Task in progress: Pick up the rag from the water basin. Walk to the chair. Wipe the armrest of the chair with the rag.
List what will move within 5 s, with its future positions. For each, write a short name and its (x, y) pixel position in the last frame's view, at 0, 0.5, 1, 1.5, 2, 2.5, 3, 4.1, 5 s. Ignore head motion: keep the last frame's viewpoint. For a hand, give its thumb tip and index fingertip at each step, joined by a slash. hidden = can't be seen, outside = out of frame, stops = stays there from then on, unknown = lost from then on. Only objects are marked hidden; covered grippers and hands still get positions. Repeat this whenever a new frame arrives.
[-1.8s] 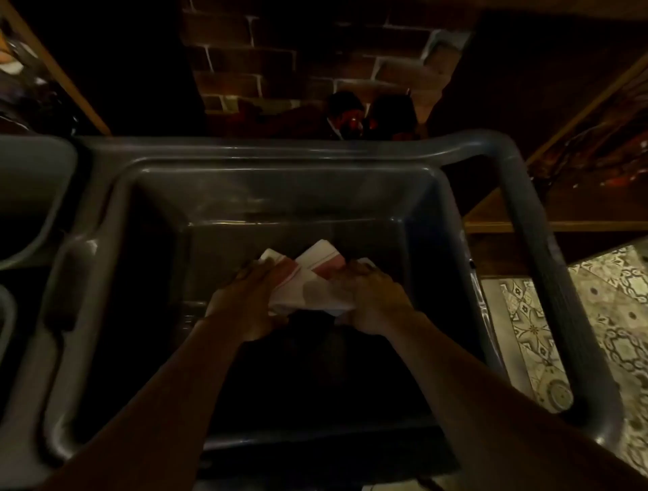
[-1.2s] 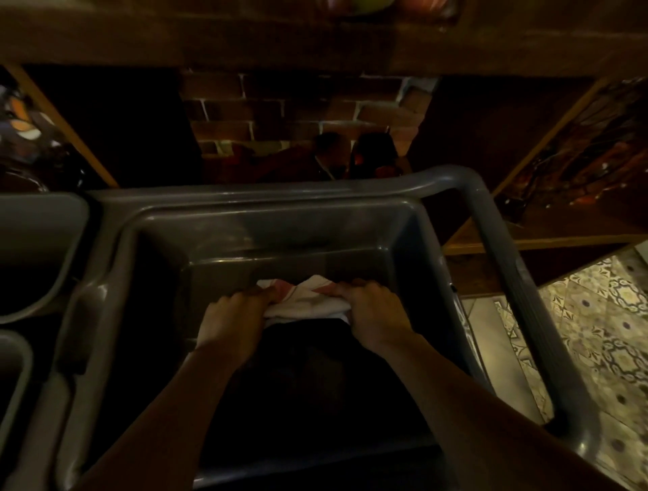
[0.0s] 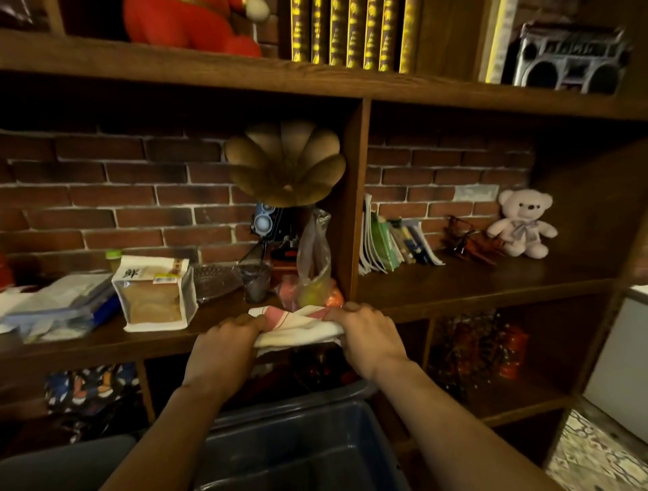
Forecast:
white rag with pink stripes: (297, 327) (371, 341) (632, 381) outside outside outside outside outside outside
left hand: (271, 359)/(274, 324) (340, 352)/(350, 333) (575, 380)/(603, 364) outside outside outside outside outside outside
right hand: (340, 337)/(317, 309) (411, 365)/(400, 327) outside outside outside outside outside outside outside

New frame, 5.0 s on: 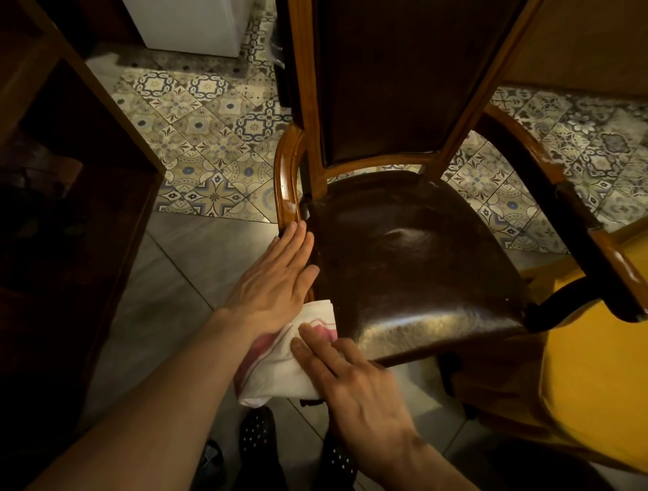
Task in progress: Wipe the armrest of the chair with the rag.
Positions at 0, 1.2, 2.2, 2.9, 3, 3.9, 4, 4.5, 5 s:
white rag with pink stripes: (287, 356) (288, 338) (291, 336) (331, 311) (356, 290) (267, 212) (265, 212) (272, 148) (270, 182)
left hand: (314, 263)/(312, 228) (305, 262)/(308, 231) (316, 267)/(312, 231) (314, 269)/(311, 235) (314, 269)/(310, 234) (328, 283)/(305, 239) (329, 284)/(306, 238) (330, 286)/(307, 243) (329, 283)/(305, 237)
right hand: (325, 392)/(294, 336) (328, 359)/(287, 300) (324, 358)/(288, 306) (397, 321)/(363, 279) (416, 306)/(386, 263) (312, 240)/(270, 206) (308, 232)/(268, 200) (300, 176)/(262, 132) (296, 210)/(257, 173)

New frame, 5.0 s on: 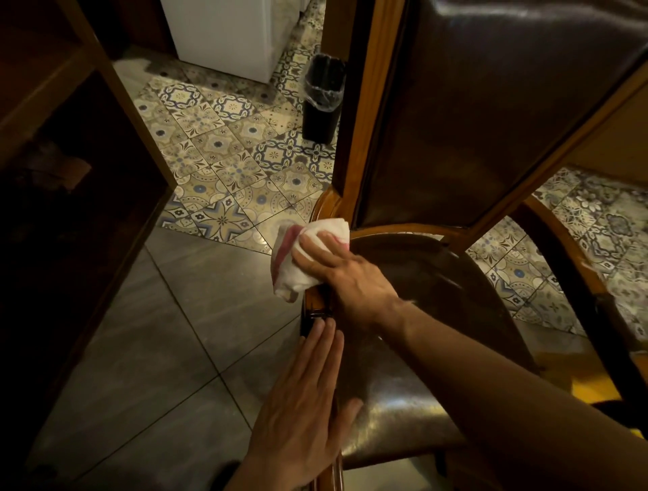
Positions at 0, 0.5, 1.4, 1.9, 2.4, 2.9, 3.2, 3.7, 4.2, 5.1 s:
white rag with pink stripes: (306, 255) (307, 310) (562, 371) (641, 281) (636, 271) (596, 272) (574, 249) (562, 238) (595, 277) outside
left hand: (362, 393)/(338, 330) (331, 392)/(333, 359) (475, 297)/(628, 294) (585, 238)/outside (597, 256)/outside (581, 296)/(636, 277) (557, 257)/(608, 243) (551, 246)/(591, 225) (578, 291)/(634, 276) outside
right hand: (328, 288)/(294, 246) (330, 345)/(305, 299) (629, 379)/outside outside (602, 315)/(644, 297) (584, 324)/(645, 300) (602, 328)/outside (599, 327)/outside (595, 316)/(644, 300) outside

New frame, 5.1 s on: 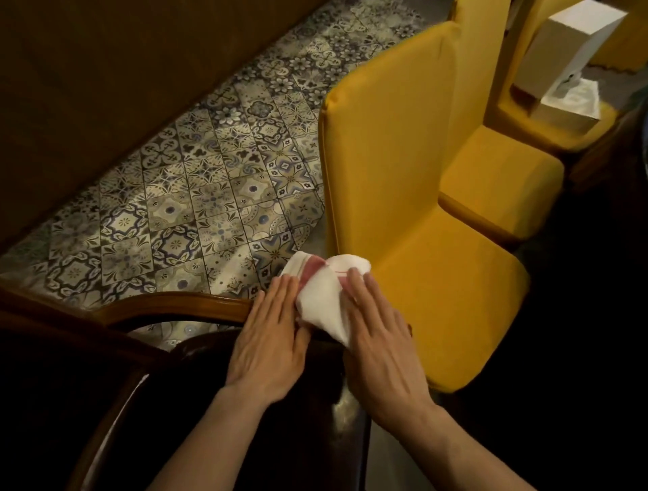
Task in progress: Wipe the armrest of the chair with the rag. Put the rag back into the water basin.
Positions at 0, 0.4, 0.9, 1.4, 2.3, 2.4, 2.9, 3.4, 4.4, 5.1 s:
white rag with pink stripes: (326, 294) (330, 301) (347, 313) (358, 315) (365, 315) (373, 319) (468, 330) (528, 302) hidden hidden
left hand: (302, 317)/(291, 272) (308, 322)/(299, 278) (317, 330)/(300, 277) (325, 331)/(298, 278) (319, 351)/(295, 279) (318, 354)/(294, 281) (329, 353)/(297, 278) (455, 316)/(518, 255) unknown
right hand: (350, 345)/(346, 287) (327, 342)/(325, 295) (368, 357)/(354, 310) (381, 351)/(364, 309) (378, 357)/(361, 311) (391, 368)/(379, 315) (516, 370)/(491, 328) (608, 331)/(593, 307) unknown

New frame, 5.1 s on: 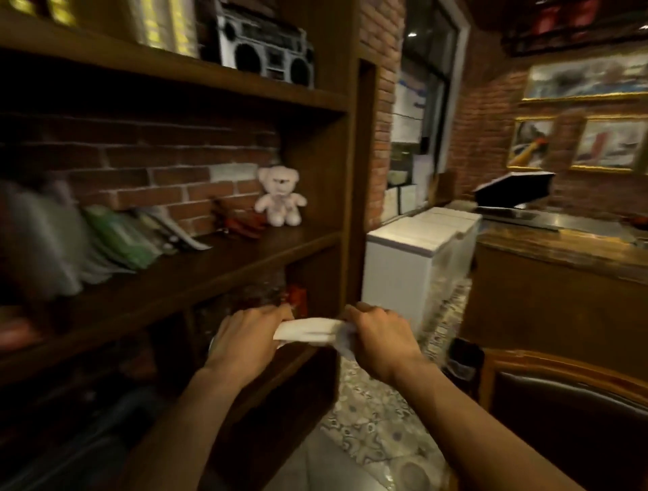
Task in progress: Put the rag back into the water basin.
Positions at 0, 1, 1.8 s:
white rag with pink stripes: (314, 332) outside outside
left hand: (286, 338)/(295, 321) outside outside
right hand: (339, 336)/(338, 316) outside outside

